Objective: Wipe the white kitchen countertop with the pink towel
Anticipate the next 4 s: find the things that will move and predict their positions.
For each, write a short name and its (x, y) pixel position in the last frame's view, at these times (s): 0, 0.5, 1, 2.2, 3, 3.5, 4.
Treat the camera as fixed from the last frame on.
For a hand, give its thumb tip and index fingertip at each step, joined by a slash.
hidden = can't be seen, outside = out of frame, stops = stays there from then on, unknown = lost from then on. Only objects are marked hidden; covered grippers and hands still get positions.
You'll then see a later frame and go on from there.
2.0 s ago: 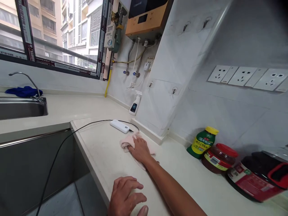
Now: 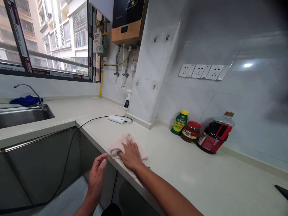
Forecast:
pink towel: (126, 151) (132, 175) hidden (157, 175) (179, 198) (182, 205) outside
left hand: (105, 158)/(107, 156) (110, 166)/(113, 165) (150, 169)/(152, 167) (145, 156)/(145, 153) outside/(178, 178) outside outside
right hand: (119, 152)/(122, 144) (131, 194)/(123, 171) unknown

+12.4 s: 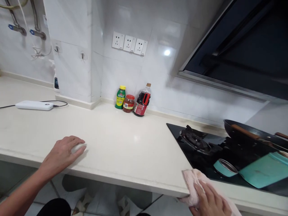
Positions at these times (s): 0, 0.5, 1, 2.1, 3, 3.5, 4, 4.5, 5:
pink towel: hidden (182, 187) (227, 195) (170, 181) (176, 164) (173, 155) (156, 128) (110, 128) (164, 142)
left hand: (84, 147)/(85, 144) (81, 147)/(81, 144) (81, 146)/(81, 144) (83, 147)/(83, 144) (81, 147)/(81, 144) (82, 150)/(83, 145) (78, 148)/(82, 146) (78, 148)/(80, 146) (76, 144)/(76, 144)

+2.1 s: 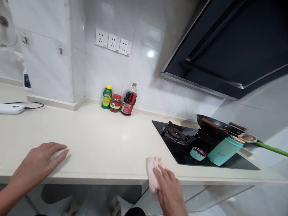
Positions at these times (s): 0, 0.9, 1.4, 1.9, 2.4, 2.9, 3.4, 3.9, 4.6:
pink towel: (156, 173) (161, 157) (158, 150) (142, 126) (96, 130) (150, 138) (156, 155) (108, 153) (161, 160)
left hand: (67, 153)/(66, 150) (64, 154)/(64, 150) (65, 156)/(66, 151) (60, 155)/(64, 152) (60, 154)/(62, 152) (57, 150)/(58, 151) (60, 152)/(62, 151) stops
right hand: (164, 187)/(154, 169) (158, 166)/(158, 157) (153, 148)/(156, 141) (138, 123)/(140, 121) (95, 131)/(93, 125) (149, 137)/(150, 134) (155, 154)/(155, 147) (106, 156)/(104, 146) (159, 160)/(159, 154)

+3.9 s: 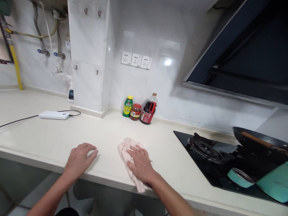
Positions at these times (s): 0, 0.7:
pink towel: (132, 159) (190, 177)
right hand: (130, 162)/(128, 152) (187, 176)/(186, 169)

